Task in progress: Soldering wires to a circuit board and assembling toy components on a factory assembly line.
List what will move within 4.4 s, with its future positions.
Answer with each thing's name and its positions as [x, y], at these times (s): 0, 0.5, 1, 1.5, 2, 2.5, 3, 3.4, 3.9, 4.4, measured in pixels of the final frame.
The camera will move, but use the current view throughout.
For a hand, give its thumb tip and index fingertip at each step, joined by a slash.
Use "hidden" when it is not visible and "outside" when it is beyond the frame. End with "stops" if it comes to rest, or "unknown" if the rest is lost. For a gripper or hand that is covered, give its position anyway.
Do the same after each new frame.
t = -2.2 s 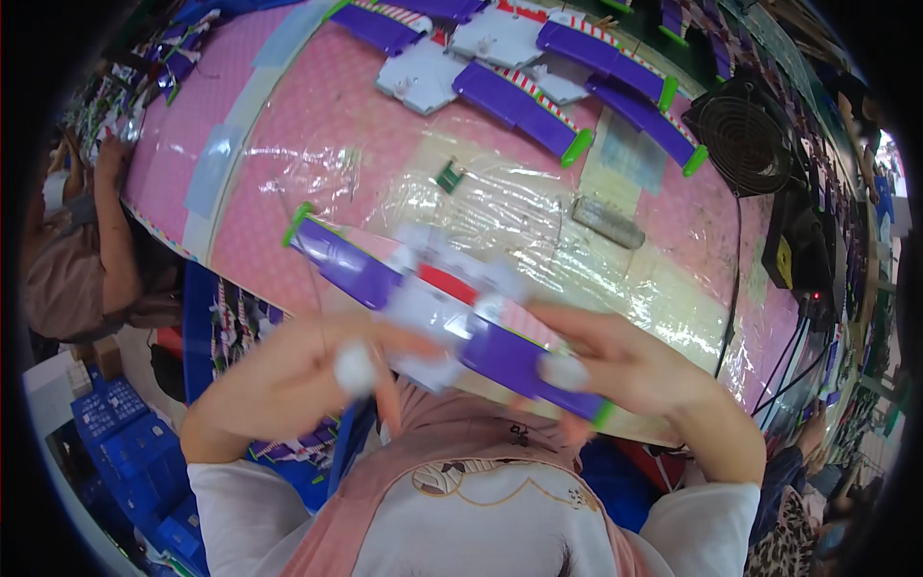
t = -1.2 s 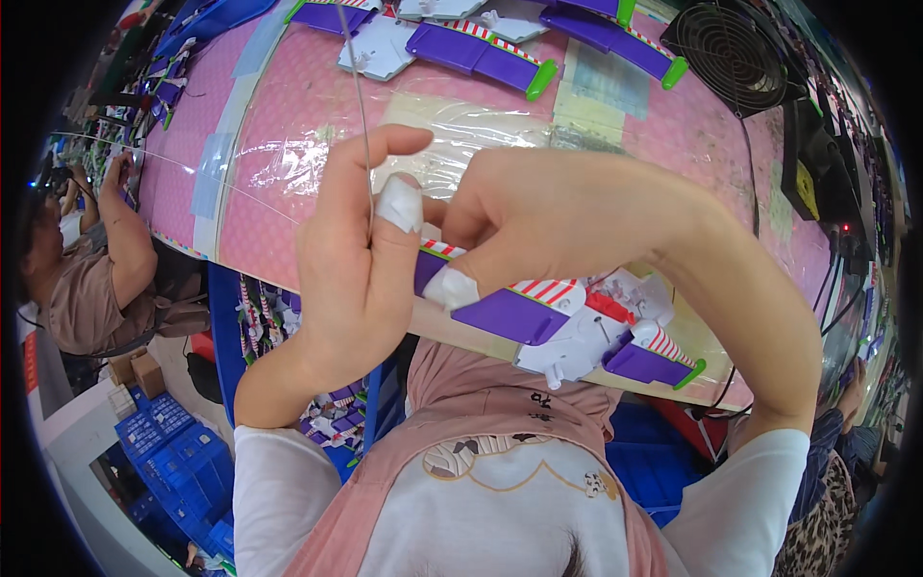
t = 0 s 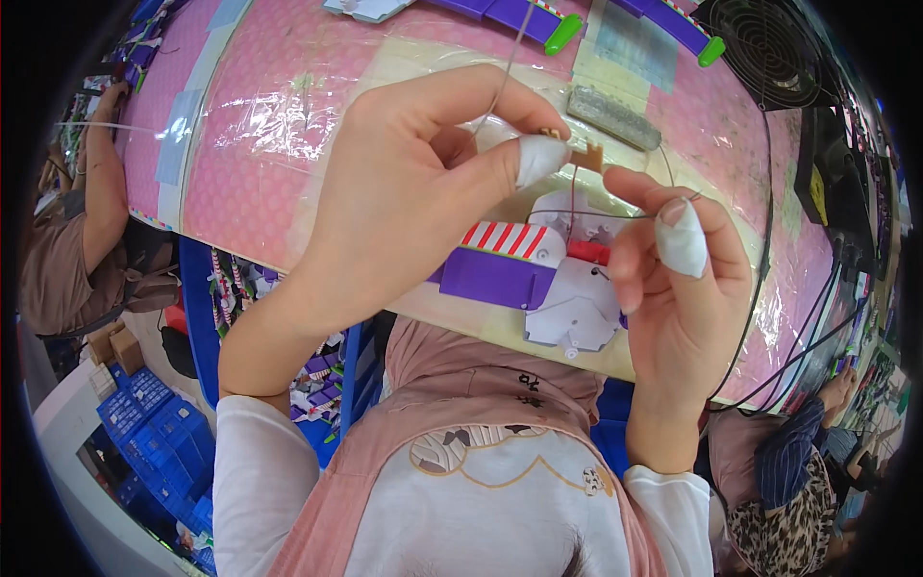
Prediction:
small green circuit board: [580, 151] [623, 168] [632, 183] [650, 197] [623, 195] [632, 172] [639, 139] [649, 152] [654, 163] [669, 174]
thin silver solder wire: [483, 123] [540, 176] [551, 195] [669, 242] [329, 142] [561, 151] [549, 125] [560, 142] [553, 160] [655, 170]
left hand: [543, 162]/[535, 132] [558, 180]/[572, 147] [546, 209]/[562, 181] [580, 242]/[602, 222] [561, 210]/[609, 174] [580, 173]/[577, 146] [589, 158]/[580, 129] [605, 163]/[602, 132] [595, 175]/[609, 143] [595, 199]/[633, 173]
right hand: [684, 207]/[657, 192] [630, 210]/[621, 191] [631, 216]/[616, 201] [637, 224]/[630, 212] [643, 204]/[627, 213] [695, 230]/[686, 246] [672, 207]/[663, 192] [669, 183]/[653, 174] [677, 184]/[654, 170] [686, 201]/[669, 180]

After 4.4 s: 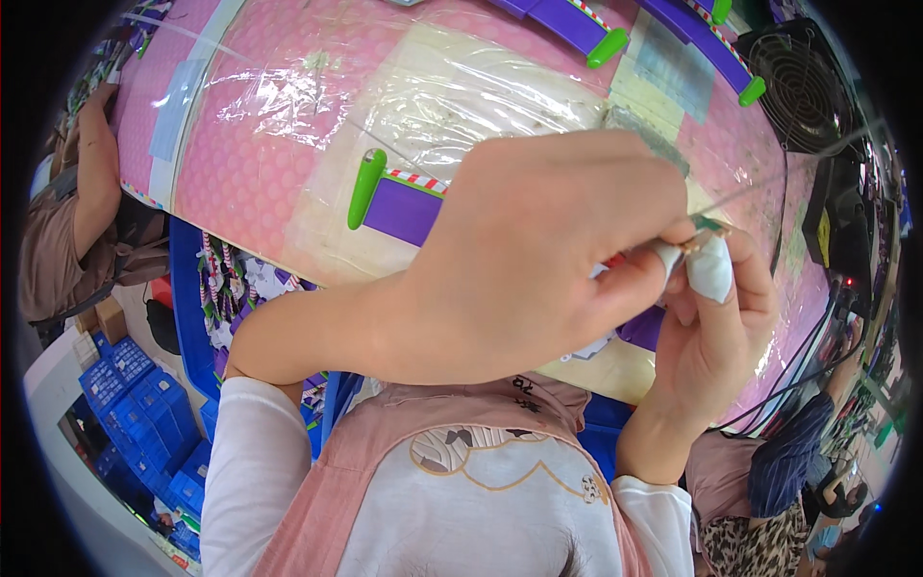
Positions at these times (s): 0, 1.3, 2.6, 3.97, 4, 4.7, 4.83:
purple and white toy wing assembly: [407, 206] [407, 206] [407, 206] [599, 270] [606, 277] hidden outside
stack of purple toy wing assemblies: [565, 20] [565, 20] [565, 20] [565, 20] [565, 20] outside outside
small green circuit board: [707, 225] [657, 153] [657, 153] hidden hidden hidden hidden
black soldering iron: hidden [861, 240] [730, 247] [847, 239] stops
thin silver solder wire: [692, 216] hidden [277, 86] hidden hidden hidden hidden
left hand: [627, 235]/[671, 216] [548, 122]/[558, 101] [532, 166]/[537, 149] [560, 88]/[570, 51] [507, 28]/[512, 0] [210, 3]/outside [200, 9]/outside
right hand: [714, 250]/[698, 222] [880, 271]/[864, 242] [774, 269]/[751, 262] [657, 358]/[692, 303] [659, 365]/[697, 306] [608, 3]/outside [577, 34]/outside

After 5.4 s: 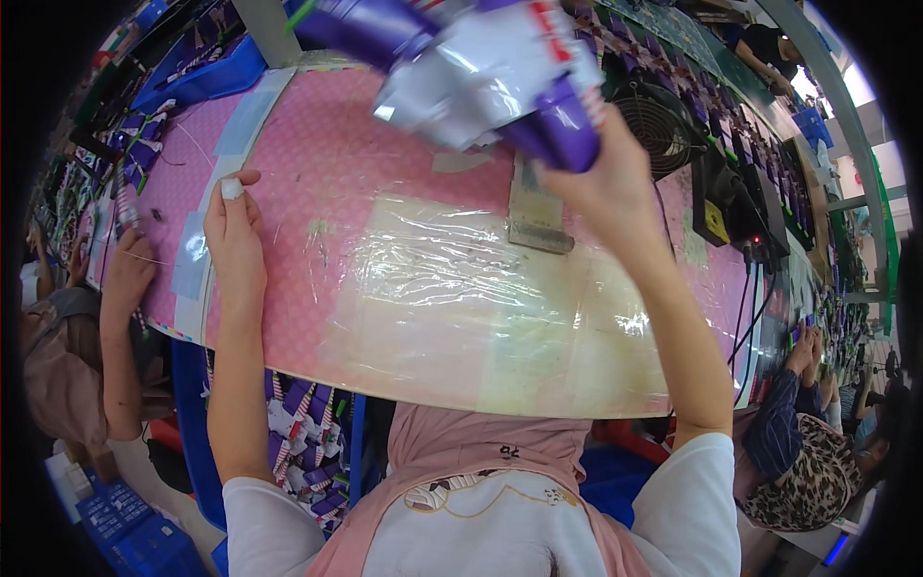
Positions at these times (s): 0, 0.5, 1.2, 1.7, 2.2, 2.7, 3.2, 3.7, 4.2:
purple and white toy wing assembly: [498, 58] [503, 70] outside hidden hidden hidden hidden hidden hidden
stack of purple toy wing assemblies: [454, 98] [476, 101] outside hidden hidden hidden hidden hidden hidden
thin silver solder wire: [195, 151] hidden hidden hidden hidden hidden hidden [381, 276] hidden
purple and white toy wing assembly: hidden hidden hidden hidden hidden [201, 229] [513, 344] [543, 356] [537, 349]
left hand: [231, 175]/[258, 173] [258, 182]/[273, 183] [246, 124]/[257, 118] [219, 130]/[232, 124] [293, 292]/[335, 301] [194, 238]/[205, 224] [409, 275]/[404, 274] [419, 307]/[409, 315] [535, 284]/[532, 269]
right hand: [540, 166]/[563, 125] [545, 174]/[561, 138] [668, 576]/outside [613, 502]/[606, 507] [763, 529]/[766, 528] [369, 279]/[365, 298] [607, 316]/[594, 274] [503, 313]/[511, 300] [561, 325]/[561, 305]

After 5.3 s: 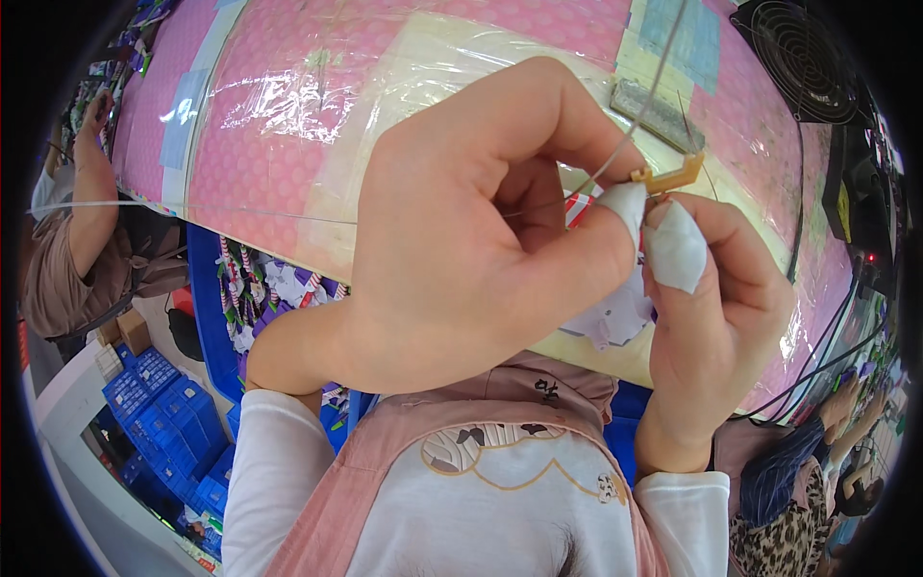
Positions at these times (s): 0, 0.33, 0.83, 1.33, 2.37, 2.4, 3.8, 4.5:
thin silver solder wire: [580, 189] [586, 190] [617, 202] [668, 182] [167, 31] [200, 47] [639, 188] [638, 206]
small green circuit board: [666, 176] [671, 176] [693, 189] [703, 212] [687, 204] [686, 200] [707, 184] [713, 186]
left hand: [595, 210]/[608, 158] [589, 211]/[601, 166] [564, 209]/[612, 170] [599, 247]/[634, 204] [608, 242]/[648, 218] [605, 232]/[647, 203] [642, 205]/[637, 161] [627, 217]/[647, 180]
right hand: [674, 215]/[650, 206] [673, 218]/[647, 210] [663, 233]/[660, 214] [679, 247]/[675, 221] [686, 242]/[665, 226] [687, 239]/[666, 224] [718, 222]/[698, 211] [723, 214]/[697, 206]

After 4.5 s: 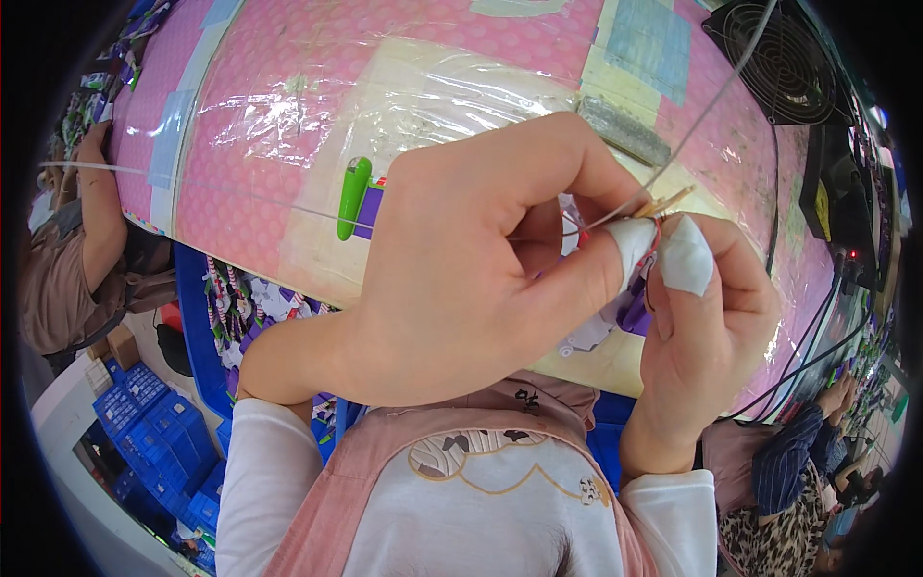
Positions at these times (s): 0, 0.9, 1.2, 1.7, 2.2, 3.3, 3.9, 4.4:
black soldering iron: hidden [860, 212] [860, 212] [845, 281] [736, 223] [729, 233] [893, 305] [886, 240]
thin silver solder wire: [594, 224] [426, 113] [659, 191] [513, 158] [285, 157] [264, 159] [201, 73] hidden
purple and white toy wing assembly: [598, 320] [598, 320] [598, 320] [598, 320] [598, 320] [598, 320] [598, 320] [621, 270]
small green circuit board: [663, 202] [646, 152] [642, 143] [636, 139] [636, 139] [636, 139] [636, 139] hidden
left hand: [584, 234]/[603, 197] [621, 201]/[643, 168] [601, 189]/[609, 148] [492, 183]/[500, 166] [517, 177]/[520, 162] [518, 190]/[511, 174] [509, 83]/[501, 61] outside
right hand: [682, 225]/[658, 219] [648, 141]/[670, 185] [675, 119]/[683, 126] [858, 308]/[844, 272] [776, 247]/[745, 228] [769, 242]/[744, 242] [889, 287]/[877, 281] [706, 342]/[681, 323]

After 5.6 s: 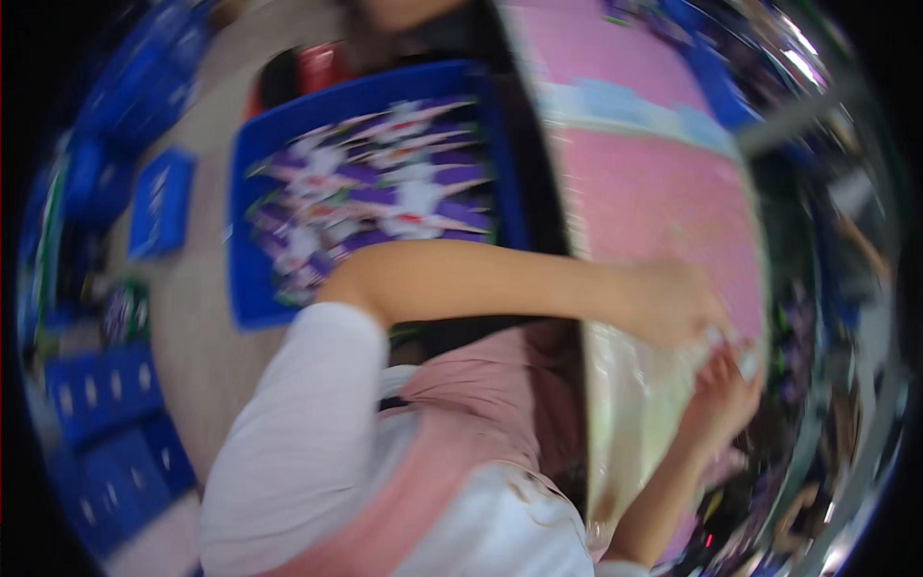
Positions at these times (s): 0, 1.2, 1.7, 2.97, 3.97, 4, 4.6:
thin silver solder wire: hidden [629, 363] [629, 363] [636, 377] [650, 452] [654, 455] hidden
bunch of purple toy wing assemblies: hidden [300, 177] [307, 177] [283, 228] [524, 44] [569, 45] [651, 95]
left hand: [695, 331]/[718, 331] [352, 192]/[362, 169] [350, 201]/[359, 185] [326, 280]/[333, 268] [632, 80]/[611, 56] [668, 80]/[645, 54] [719, 159]/[718, 136]
right hand: [735, 353]/[744, 335] [680, 386]/[657, 374] [678, 386]/[655, 372] [681, 392]/[660, 381] [688, 476]/[682, 471] [688, 473]/[682, 470] [680, 478]/[676, 468]

